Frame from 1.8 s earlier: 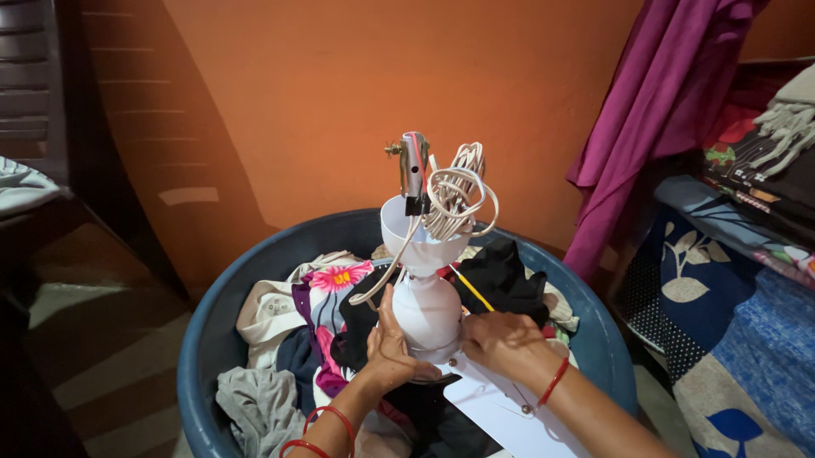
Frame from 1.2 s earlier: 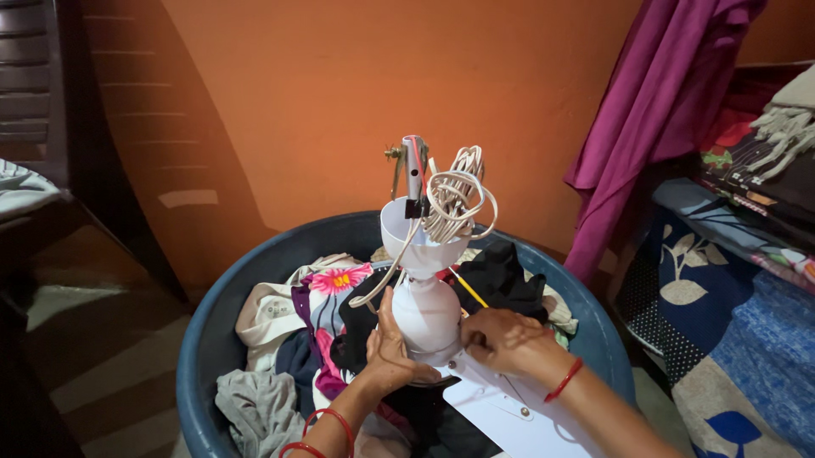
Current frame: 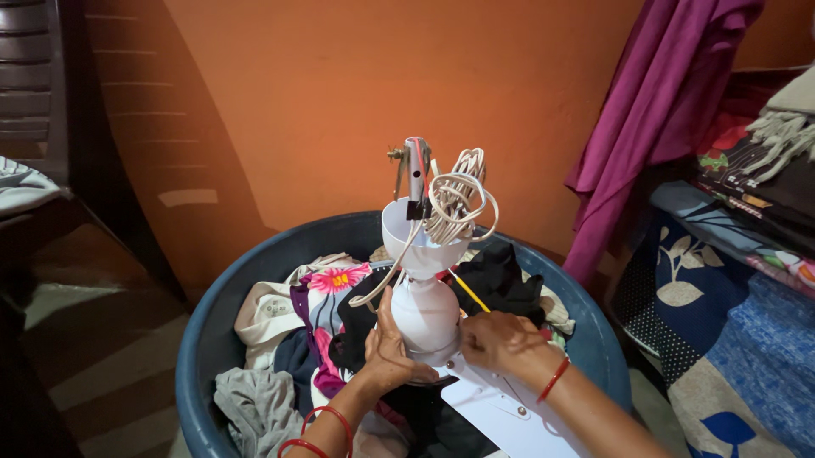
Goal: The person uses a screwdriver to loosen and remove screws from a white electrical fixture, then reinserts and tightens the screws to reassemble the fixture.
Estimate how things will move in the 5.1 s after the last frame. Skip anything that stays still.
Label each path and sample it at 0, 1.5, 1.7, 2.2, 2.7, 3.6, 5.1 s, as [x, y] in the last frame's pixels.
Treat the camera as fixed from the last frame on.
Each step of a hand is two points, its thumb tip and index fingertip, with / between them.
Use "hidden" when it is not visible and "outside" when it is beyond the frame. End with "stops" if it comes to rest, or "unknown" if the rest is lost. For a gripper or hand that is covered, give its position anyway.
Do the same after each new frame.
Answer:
right hand: [469, 350]/[473, 343] [470, 356]/[471, 346] [470, 348]/[468, 341] [465, 355]/[473, 339] [463, 353]/[477, 345] [463, 352]/[467, 342] [507, 341]/[509, 339]

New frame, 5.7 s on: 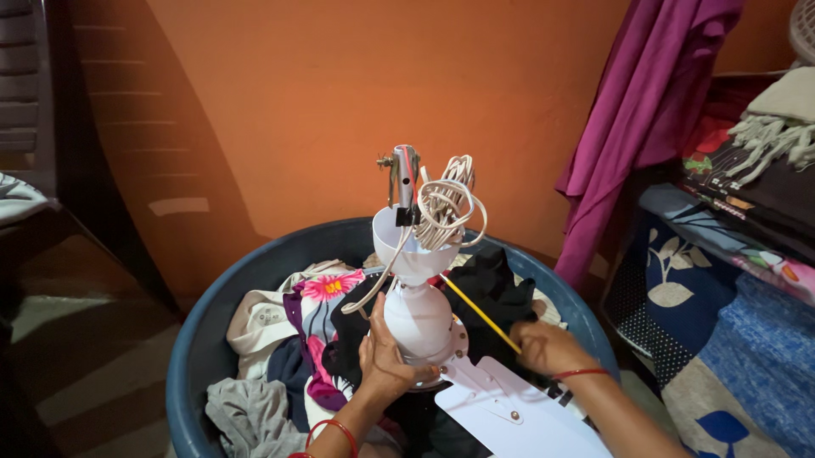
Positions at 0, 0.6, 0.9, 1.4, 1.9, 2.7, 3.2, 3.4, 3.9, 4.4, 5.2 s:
yellow screwdriver with green handle: [504, 336] [538, 282] [558, 272] [590, 240] [559, 255] [538, 239] [524, 241] [515, 240] [501, 237] [494, 234] [498, 230]
right hand: [527, 345]/[520, 344] [547, 266]/[515, 273] [535, 269]/[528, 261] [574, 223]/[567, 234] [509, 305]/[510, 298] [490, 292]/[486, 282] [482, 295]/[477, 286] [477, 294]/[471, 288] [456, 300]/[454, 294] [444, 306]/[451, 302] [447, 306]/[447, 297]

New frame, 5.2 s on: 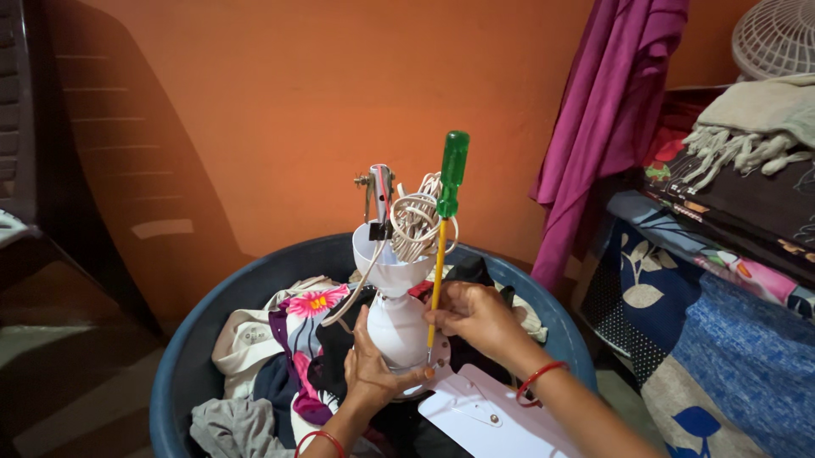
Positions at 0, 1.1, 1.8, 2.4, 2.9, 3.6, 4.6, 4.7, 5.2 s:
yellow screwdriver with green handle: [442, 244] [433, 256] [432, 253] [433, 254] [441, 253] [441, 254] [459, 254] stops
left hand: [430, 375]/[358, 310] [427, 382]/[360, 310] [421, 386]/[361, 308] [416, 376]/[364, 301] [429, 316]/[417, 313] [440, 299]/[433, 296] [450, 302]/[444, 296] [449, 303]/[443, 297] [420, 346]/[413, 354]
right hand: [426, 316]/[427, 306] [422, 319]/[424, 315] [419, 322]/[427, 314] [416, 321]/[431, 312] [428, 315]/[431, 303] [454, 302]/[440, 282] [454, 246]/[448, 241] [457, 247]/[451, 241] [462, 240]/[455, 236]

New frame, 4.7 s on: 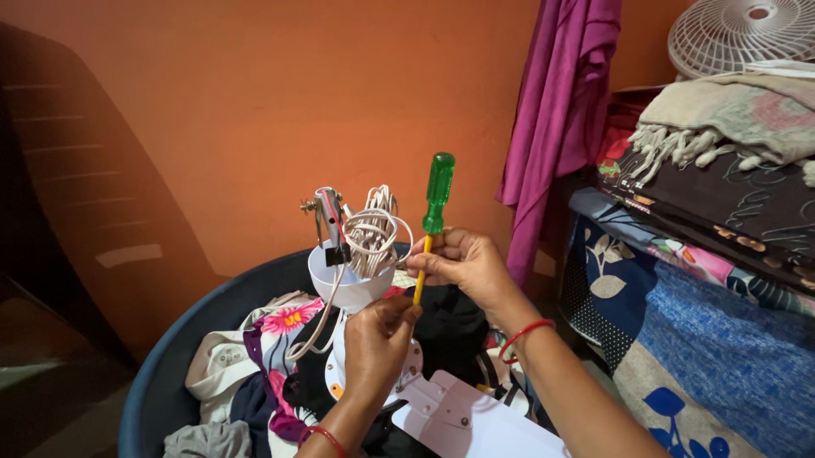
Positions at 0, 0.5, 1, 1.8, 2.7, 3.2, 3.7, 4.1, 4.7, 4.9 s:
yellow screwdriver with green handle: [424, 261] [426, 260] [439, 259] [451, 251] [445, 249] [442, 250] [437, 252] [437, 253] [454, 248] [458, 247]
left hand: [418, 311]/[412, 306] [394, 355]/[388, 364] [393, 385]/[387, 385] [400, 385]/[399, 372] [409, 373]/[406, 370] [407, 374]/[407, 371] [406, 372]/[405, 368] [407, 371]/[407, 369] stops
right hand: [420, 256]/[415, 251] [425, 249]/[419, 245] [437, 250]/[433, 245] [452, 237]/[448, 233] [443, 239]/[439, 237] [440, 240]/[436, 237] [434, 242]/[431, 239] [436, 241]/[433, 238] [455, 236]/[451, 233] [458, 232]/[454, 228]

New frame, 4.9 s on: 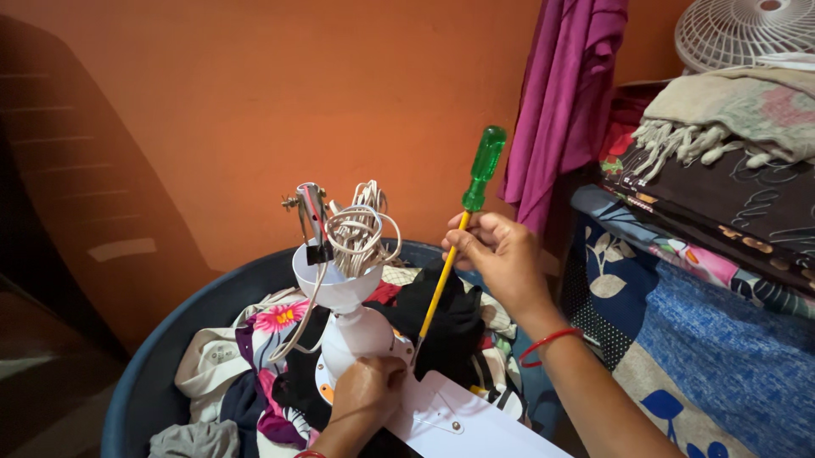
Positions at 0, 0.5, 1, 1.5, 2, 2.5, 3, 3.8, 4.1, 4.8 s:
yellow screwdriver with green handle: [455, 246] [466, 243] [468, 242] [472, 240] [476, 241] [474, 248] [400, 304] [383, 345] [360, 357] [367, 335]
left hand: [399, 375]/[403, 375] [398, 376]/[403, 374] [400, 369]/[400, 372] [407, 367]/[406, 366] [406, 360]/[402, 360] [395, 367]/[397, 365] [407, 323]/[414, 338] [386, 353]/[381, 359] [353, 328]/[354, 343] [373, 302]/[348, 307]
right hand: [455, 230]/[451, 226] [466, 227]/[462, 222] [469, 227]/[465, 222] [470, 227]/[467, 221] [477, 226]/[474, 220] [477, 228]/[475, 222] [417, 290]/[409, 297] [410, 351]/[405, 340] [429, 353]/[418, 352] [417, 356]/[408, 346]

